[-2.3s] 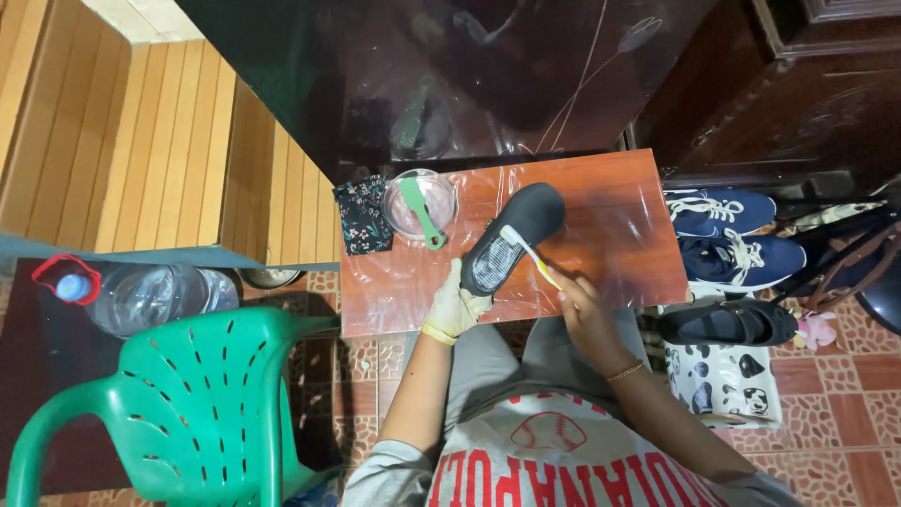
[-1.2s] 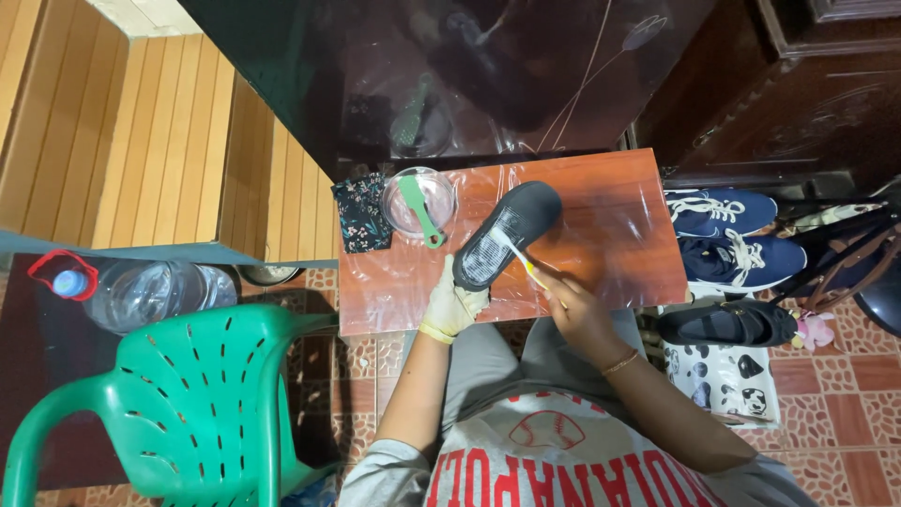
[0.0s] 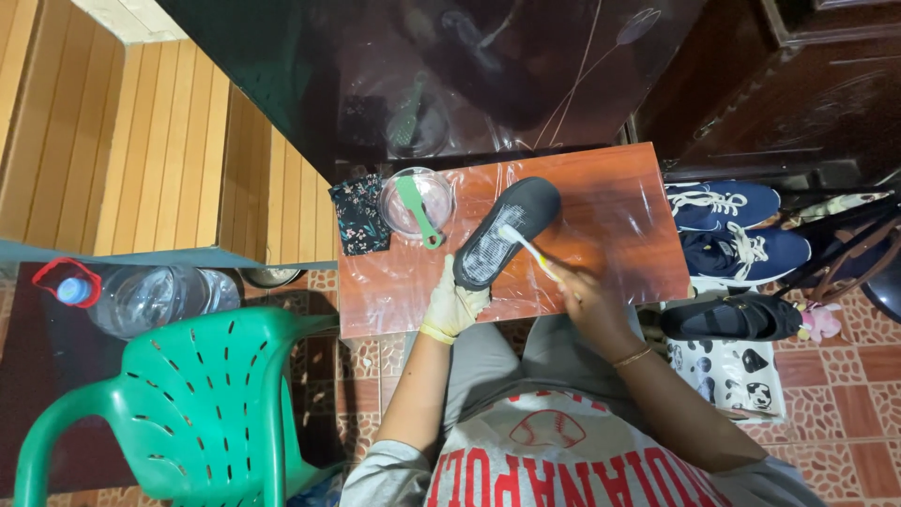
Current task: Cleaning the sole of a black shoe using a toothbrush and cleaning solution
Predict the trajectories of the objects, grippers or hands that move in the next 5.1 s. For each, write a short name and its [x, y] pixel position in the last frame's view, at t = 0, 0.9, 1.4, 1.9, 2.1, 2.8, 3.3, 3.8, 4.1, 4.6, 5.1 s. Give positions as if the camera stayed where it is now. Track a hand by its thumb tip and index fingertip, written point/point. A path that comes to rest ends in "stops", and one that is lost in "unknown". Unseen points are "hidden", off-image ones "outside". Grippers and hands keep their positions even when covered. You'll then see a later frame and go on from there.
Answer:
yellow and white toothbrush: [538, 256] [580, 237] [568, 246] [551, 256] [583, 235] [515, 286] [559, 237] [570, 228] [556, 238] [572, 233] [572, 235]
right hand: [556, 286]/[544, 266] [585, 261]/[585, 265] [572, 276]/[573, 268] [562, 286]/[551, 260] [580, 257]/[583, 262] [538, 317]/[527, 300] [570, 268]/[562, 243] [575, 254]/[579, 252] [567, 272]/[557, 243] [578, 260]/[577, 245] [576, 262]/[577, 248]

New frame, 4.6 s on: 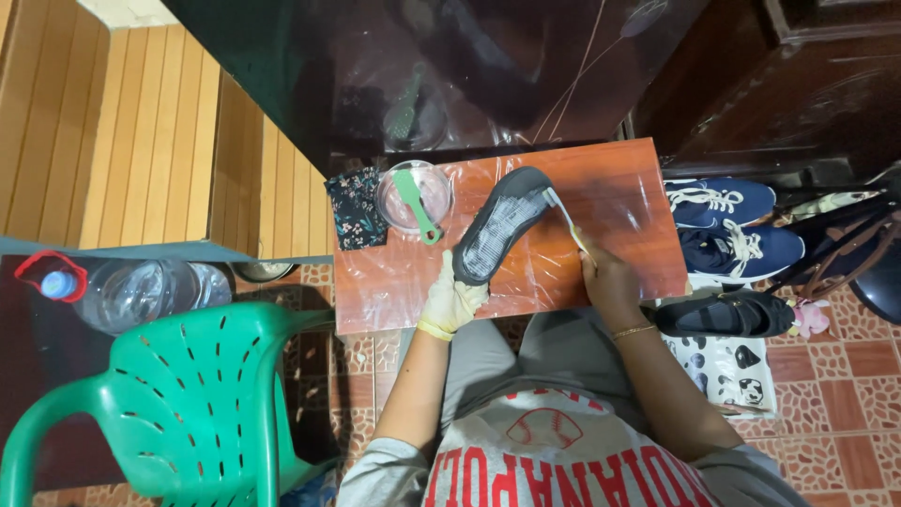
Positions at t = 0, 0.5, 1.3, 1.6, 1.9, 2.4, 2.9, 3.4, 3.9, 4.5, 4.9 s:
yellow and white toothbrush: [570, 225] [570, 227] [561, 211] [538, 194] [461, 188] [473, 189] [498, 183] [540, 233] [532, 238] [546, 227] [545, 226]
left hand: [440, 238]/[474, 265] [442, 241]/[478, 267] [441, 235]/[477, 262] [442, 237]/[473, 262] [443, 239]/[475, 266] [449, 240]/[476, 266] [442, 243]/[473, 270] [437, 258]/[479, 285] [470, 275]/[449, 238] [470, 276]/[452, 242] [471, 276]/[454, 244]
right hand: [575, 252]/[575, 237] [574, 254]/[574, 240] [569, 239]/[570, 229] [544, 222]/[544, 206] [478, 192]/[471, 192] [489, 194]/[489, 193] [525, 211]/[512, 185] [556, 257]/[540, 232] [549, 263]/[530, 238] [560, 256]/[547, 231] [558, 254]/[548, 231]

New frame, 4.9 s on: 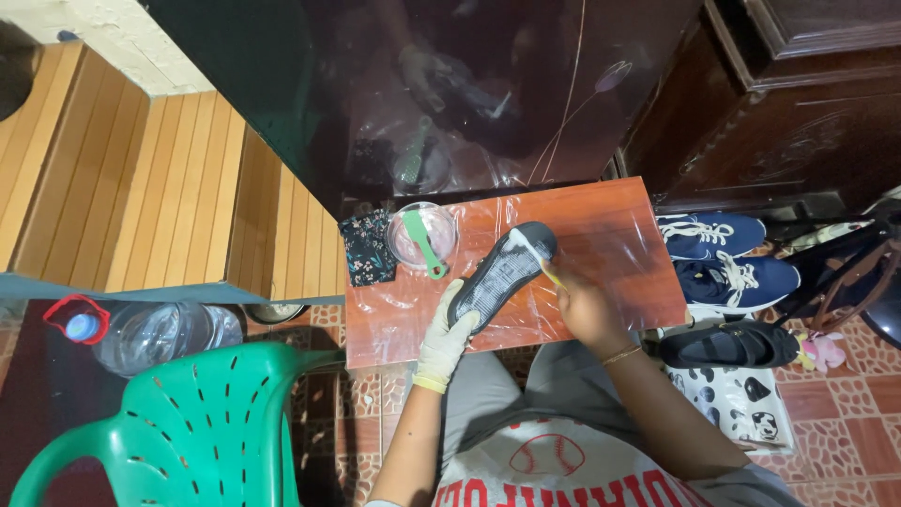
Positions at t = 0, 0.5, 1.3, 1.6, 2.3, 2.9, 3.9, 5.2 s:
yellow and white toothbrush: [542, 263] [545, 268] [556, 255] [539, 278] [552, 267] [529, 290] [561, 256] [561, 255]
right hand: [556, 289]/[545, 268] [552, 290]/[543, 268] [563, 278]/[555, 259] [548, 300]/[538, 278] [560, 292]/[554, 269] [540, 317]/[526, 293] [568, 279]/[562, 259] [567, 280]/[562, 262]

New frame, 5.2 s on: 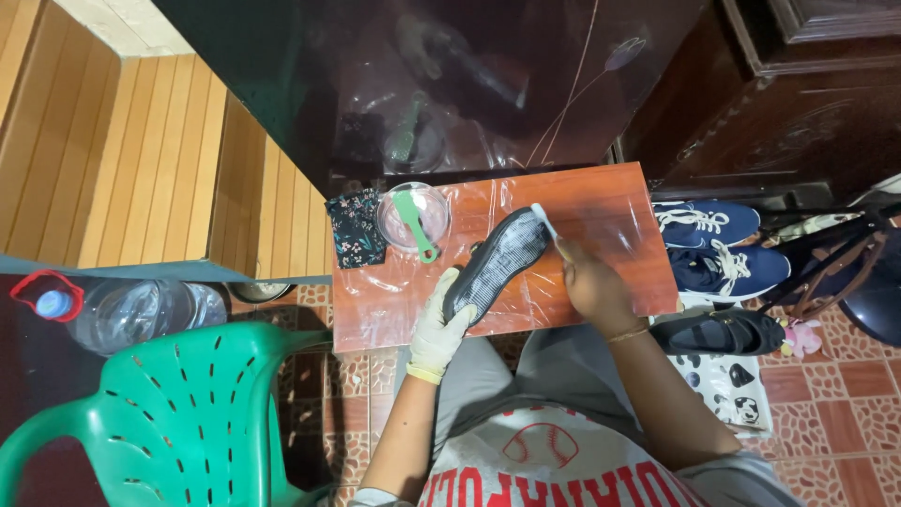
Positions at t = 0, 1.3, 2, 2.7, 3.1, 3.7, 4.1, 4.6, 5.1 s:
yellow and white toothbrush: [558, 239] [564, 236] [561, 256] [569, 257] [559, 267] [557, 270] [554, 269] [569, 258] [568, 262]
right hand: [563, 266]/[558, 247] [573, 258]/[570, 241] [567, 281]/[566, 266] [572, 282]/[569, 258] [564, 291]/[560, 267] [560, 297]/[554, 274] [559, 299]/[556, 273] [573, 284]/[570, 258] [572, 287]/[569, 260]

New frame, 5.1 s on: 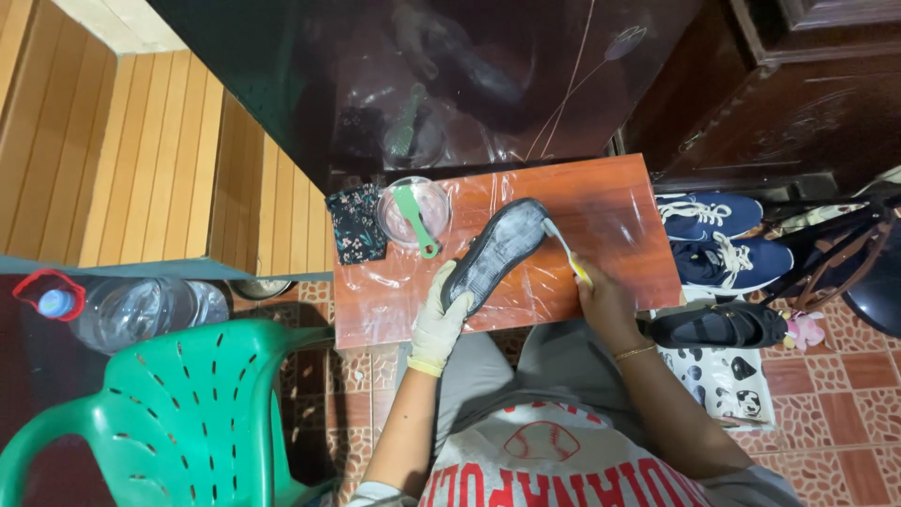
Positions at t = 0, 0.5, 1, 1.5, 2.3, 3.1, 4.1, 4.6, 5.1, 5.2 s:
yellow and white toothbrush: [570, 255] [551, 239] [564, 228] [557, 257] [567, 240] [547, 243] [509, 299] [483, 316] stops
left hand: [470, 295]/[454, 266] [471, 297]/[452, 265] [470, 295]/[452, 264] [464, 289]/[451, 260] [463, 292]/[452, 263] [461, 291]/[450, 262] [464, 290]/[451, 260] [484, 314]/[444, 260] stops
right hand: [574, 280]/[571, 253] [557, 264]/[556, 248] [570, 248]/[568, 237] [567, 279]/[564, 256] [568, 264]/[572, 254] [553, 268]/[549, 245] [523, 324]/[514, 303] [505, 342]/[491, 327] [508, 336]/[495, 320] [515, 340]/[501, 327]

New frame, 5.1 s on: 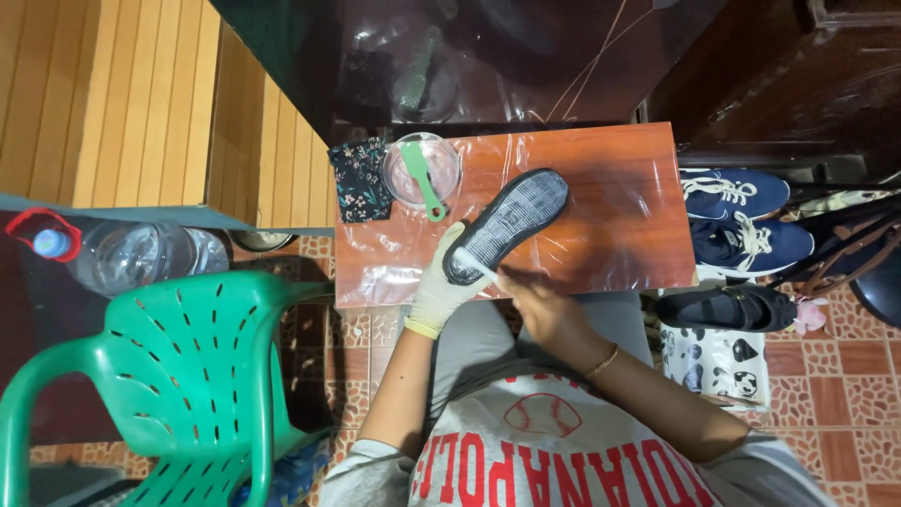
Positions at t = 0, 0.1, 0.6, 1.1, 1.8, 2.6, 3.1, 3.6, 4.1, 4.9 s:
yellow and white toothbrush: [493, 276] [492, 282] [498, 279] [533, 262] [511, 277] [509, 269] [525, 253] [577, 202] [539, 277] [559, 222]
right hand: [514, 305]/[501, 288] [521, 309]/[507, 295] [524, 304]/[506, 286] [546, 295]/[538, 273] [521, 306]/[514, 287] [519, 293]/[508, 272] [534, 278]/[524, 252] [582, 228]/[584, 209] [547, 306]/[546, 288] [566, 250]/[564, 223]

